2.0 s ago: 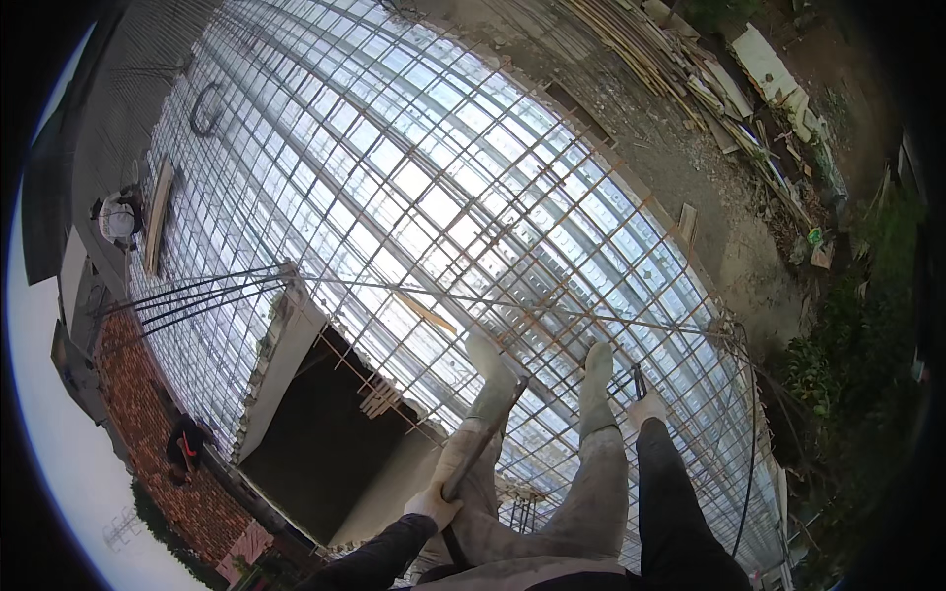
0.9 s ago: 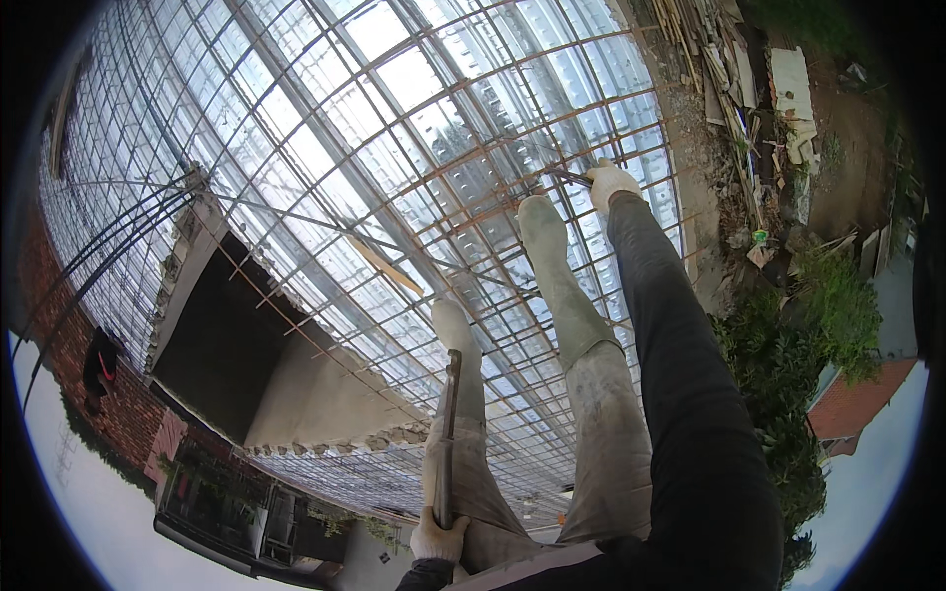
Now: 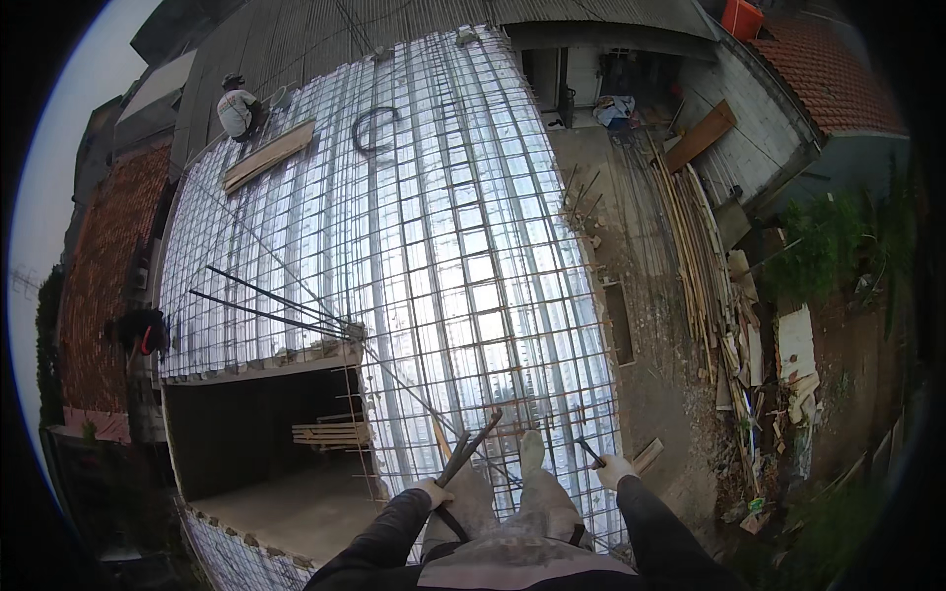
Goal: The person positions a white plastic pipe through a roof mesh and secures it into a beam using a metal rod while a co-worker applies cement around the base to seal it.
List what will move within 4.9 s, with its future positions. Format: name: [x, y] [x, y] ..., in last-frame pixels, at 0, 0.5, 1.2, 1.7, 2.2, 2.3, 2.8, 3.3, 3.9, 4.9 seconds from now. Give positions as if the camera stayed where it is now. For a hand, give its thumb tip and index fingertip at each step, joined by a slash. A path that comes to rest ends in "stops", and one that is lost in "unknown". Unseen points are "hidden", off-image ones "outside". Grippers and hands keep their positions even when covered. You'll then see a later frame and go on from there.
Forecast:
hooked steel rebar bender: [461, 460] [389, 421] [382, 334] [350, 258] [339, 236] [350, 222] [357, 183] [347, 155] [390, 141] [325, 91]
plain steel pipe: [451, 465] [385, 436] [380, 341] [347, 262] [333, 244] [345, 227] [354, 188] [344, 159] [391, 142] [323, 93]
black wire pliers: [591, 454] [593, 384] [552, 279] [508, 163] [526, 196] [532, 200] [482, 117] [445, 68] [443, 36] [384, 22]
left hand: [454, 497]/[437, 492] [407, 466]/[393, 464] [400, 366]/[391, 375] [362, 282]/[351, 293] [350, 261]/[345, 270] [362, 243]/[356, 252] [365, 189]/[361, 201] [358, 155]/[355, 169] [410, 127]/[410, 141] [337, 84]/[331, 96]
right hand: [599, 466]/[598, 465] [606, 404]/[606, 402] [566, 290]/[568, 288] [521, 171]/[521, 173] [534, 205]/[539, 210] [542, 204]/[548, 207] [490, 116]/[494, 118] [452, 68]/[454, 68] [451, 30]/[454, 31] [388, 18]/[391, 19]

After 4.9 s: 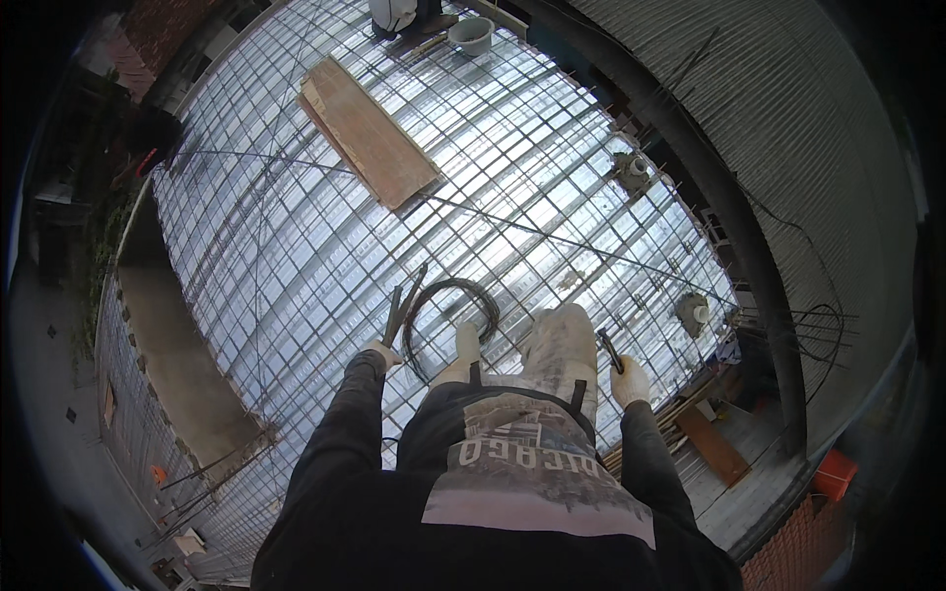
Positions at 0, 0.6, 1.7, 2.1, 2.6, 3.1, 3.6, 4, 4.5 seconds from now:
hooked steel rebar bender: [399, 318] [431, 300] [462, 178] [474, 151] [484, 92] [495, 75] [468, 72] [482, 91] [521, 123]
plain steel pipe: [390, 322] [418, 306] [451, 180] [463, 157] [480, 104] [494, 86] [466, 80] [479, 98] [524, 127]
black wire pliers: [610, 352] [680, 291] [644, 175] [616, 120] [616, 119] [604, 120] [589, 107] [595, 136] [595, 199]
left hand: [404, 363]/[385, 356] [446, 342]/[429, 344] [464, 207]/[445, 207] [480, 174]/[458, 179] [494, 100]/[476, 104] [504, 78]/[493, 86] [477, 72]/[475, 74] [488, 92]/[486, 95] [527, 127]/[527, 129]
right hand: [616, 371]/[619, 368] [684, 309]/[683, 313] [651, 185]/[653, 188] [622, 126]/[628, 132] [627, 125]/[631, 127] [608, 126]/[616, 133] [588, 111]/[596, 124] [595, 142]/[603, 150] [591, 206]/[597, 210]

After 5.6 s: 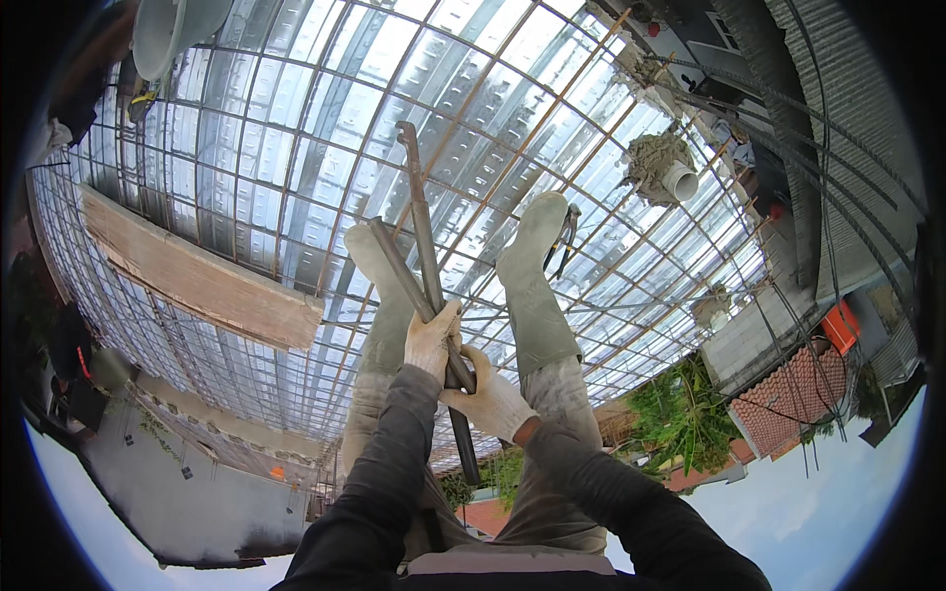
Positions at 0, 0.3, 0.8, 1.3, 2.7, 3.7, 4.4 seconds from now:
hooked steel rebar bender: [435, 293] [449, 338] [571, 411] [634, 457] outside [594, 389] [372, 411]
plain steel pipe: [423, 307] [440, 373] hidden hidden [177, 468] [115, 387] hidden
left hand: [457, 302]/[454, 311] [461, 351]/[469, 357] [369, 535]/[357, 501] outside [208, 500]/[214, 479] [124, 390]/[126, 384] unknown
right hand: [442, 402]/[459, 381] [447, 441]/[450, 431] [589, 484]/[610, 451] [607, 498]/[619, 490] outside [581, 447]/[584, 437] [429, 509]/[453, 491]

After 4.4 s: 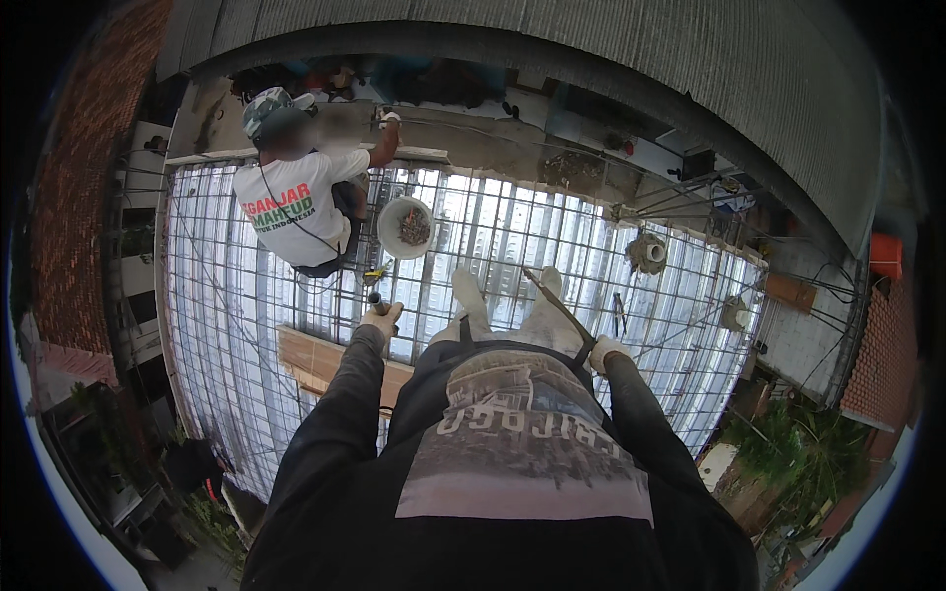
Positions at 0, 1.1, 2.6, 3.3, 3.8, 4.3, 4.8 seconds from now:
hooked steel rebar bender: [572, 321] [639, 301] [530, 281] [483, 316] [444, 385] [426, 264] [427, 214]
plain steel pipe: [378, 306] [420, 291] [541, 293] [615, 250] [653, 332] [558, 256] [545, 266]
left hand: [401, 304]/[399, 313] [398, 276]/[414, 275] [516, 236]/[520, 238] [485, 274]/[474, 285] [448, 357]/[449, 365] [413, 297]/[402, 293] [417, 234]/[409, 229]
right hand: [595, 353]/[601, 354] [658, 333]/[664, 326] [548, 314]/[543, 308] [632, 292]/[633, 288] [661, 360]/[663, 358] [573, 290]/[584, 287] [558, 296]/[571, 293]

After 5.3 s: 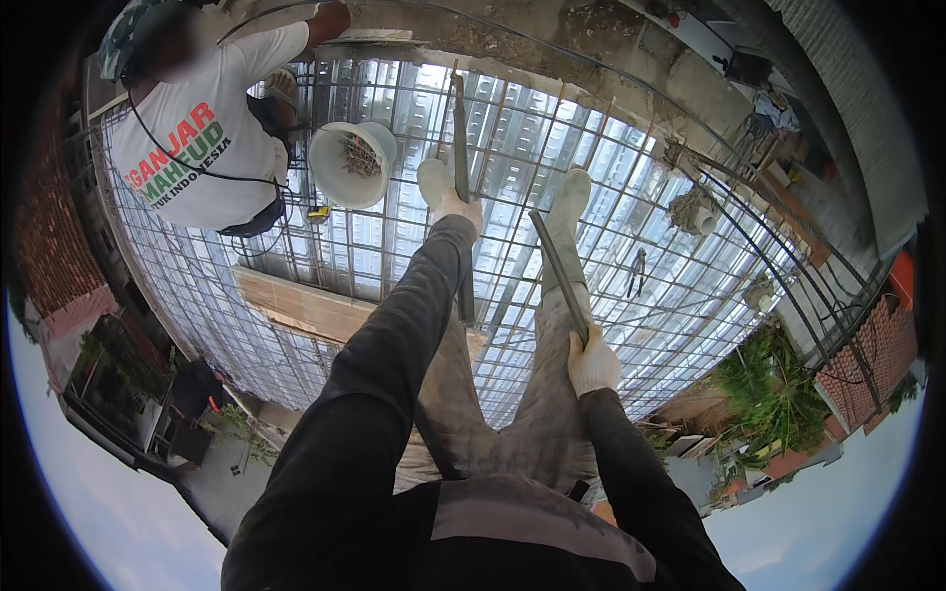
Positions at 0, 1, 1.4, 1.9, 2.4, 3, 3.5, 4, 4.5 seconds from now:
hooked steel rebar bender: [463, 192] [538, 163] [483, 174] [414, 153] [442, 97] [409, 132] [450, 104] [536, 117] [534, 103]
plain steel pipe: [563, 281] [612, 207] [563, 143] [476, 140] [487, 154] [498, 176] [486, 172] stops
left hand: [473, 206]/[454, 200] [526, 134]/[534, 144] [464, 135]/[479, 148] [396, 134]/[417, 136] [448, 83]/[451, 85] [389, 102]/[411, 108] [434, 102]/[448, 93] [513, 83]/[520, 89] [507, 77]/[516, 80]
right hand: [575, 336]/[589, 334] [618, 252]/[618, 238] [580, 187]/[590, 174] [509, 162]/[512, 151] [517, 163]/[514, 155] [487, 174]/[483, 164] [540, 167]/[549, 163] [603, 195]/[611, 198] [610, 171]/[623, 172]

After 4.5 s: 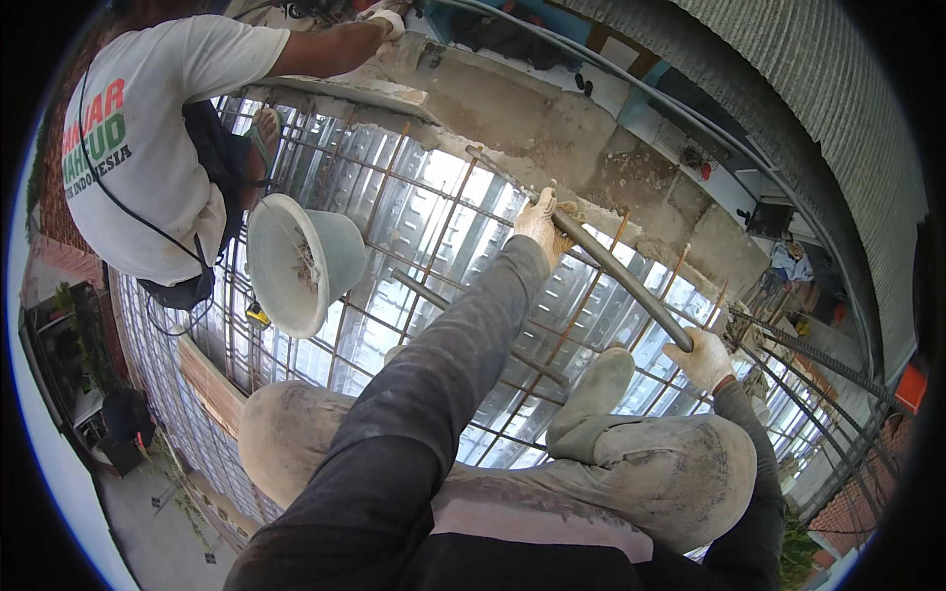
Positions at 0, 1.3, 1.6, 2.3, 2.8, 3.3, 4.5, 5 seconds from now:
hooked steel rebar bender: [576, 235] [539, 274] [534, 284] [534, 285] [501, 290] [447, 289] [477, 310] [500, 284]
left hand: [544, 189]/[556, 197] [552, 357]/[550, 363] [470, 488]/[472, 491] [545, 390]/[576, 406] [490, 385]/[518, 417] [407, 384]/[412, 395] [453, 394]/[477, 422] [490, 432]/[491, 424]
right hand: [666, 353]/[680, 354] [578, 412]/[592, 410] [566, 410]/[585, 412] [571, 421]/[585, 416] [507, 430]/[521, 412] [407, 415]/[423, 400] [457, 444]/[473, 439] [469, 408]/[468, 388]

